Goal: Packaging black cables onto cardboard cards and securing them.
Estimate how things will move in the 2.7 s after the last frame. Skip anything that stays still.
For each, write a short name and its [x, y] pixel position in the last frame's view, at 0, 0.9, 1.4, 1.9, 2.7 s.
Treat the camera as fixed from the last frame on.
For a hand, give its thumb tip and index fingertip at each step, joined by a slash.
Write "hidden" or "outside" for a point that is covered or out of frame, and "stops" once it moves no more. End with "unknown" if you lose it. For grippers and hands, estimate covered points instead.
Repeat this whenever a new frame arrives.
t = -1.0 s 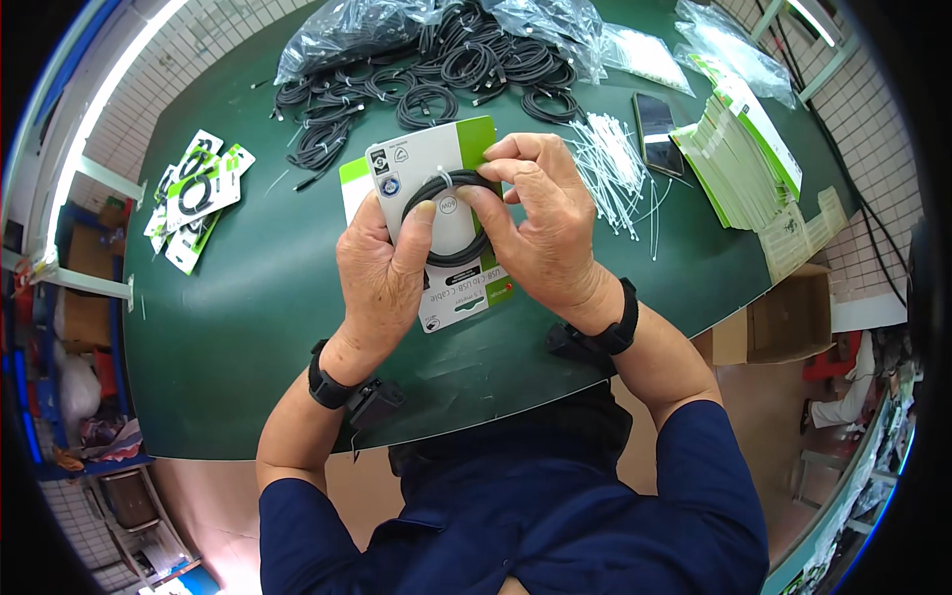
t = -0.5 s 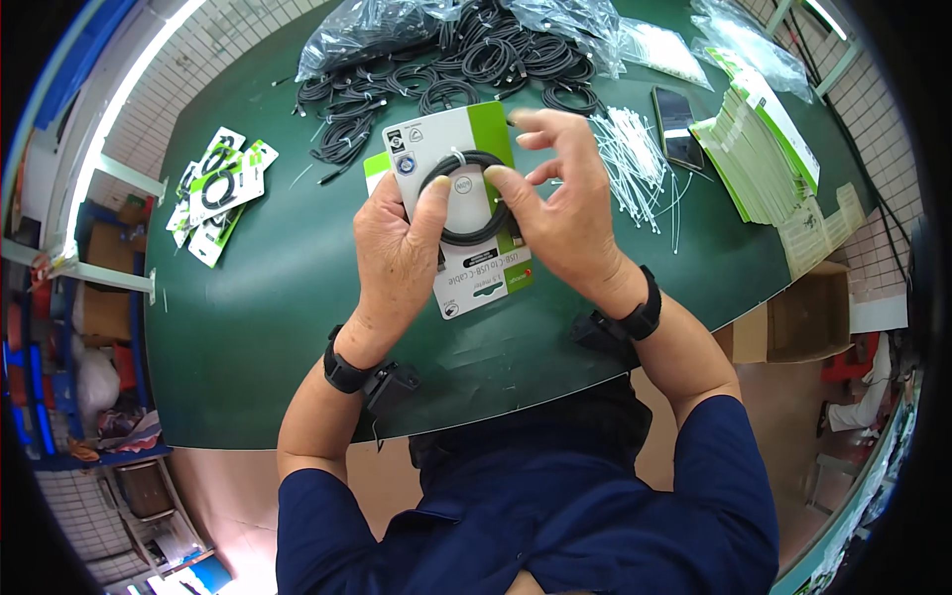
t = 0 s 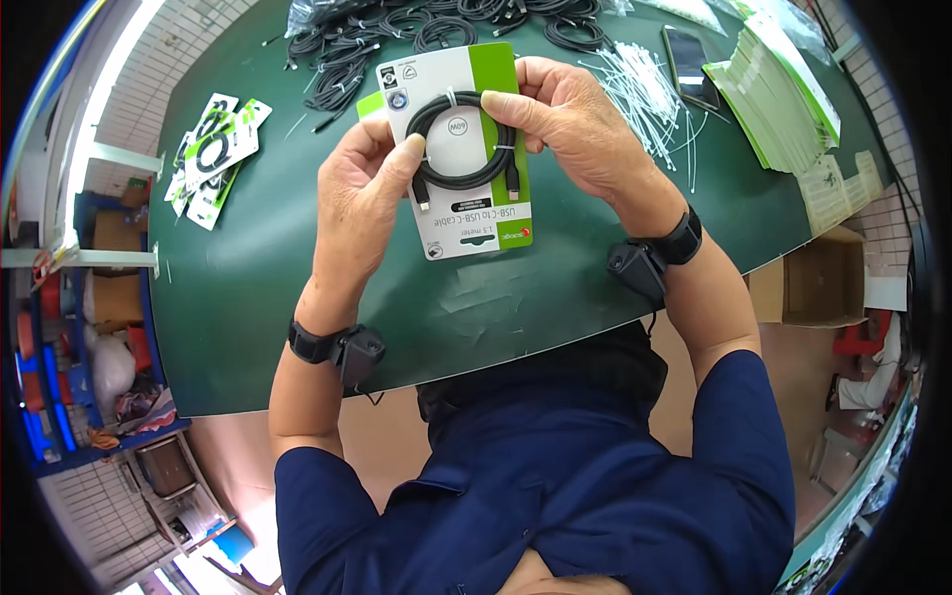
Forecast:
green and white card with coiled black cable: [458, 152] [451, 168] [475, 160] [285, 129] [217, 113]
left hand: [416, 138]/[417, 131] [464, 205]/[460, 182] [449, 203]/[413, 152] [296, 160]/[297, 152] [336, 91]/[324, 78]
right hand: [483, 101]/[475, 97] [467, 117]/[464, 111] [503, 108]/[490, 97] [496, 109]/[488, 91] [488, 144]/[478, 140]

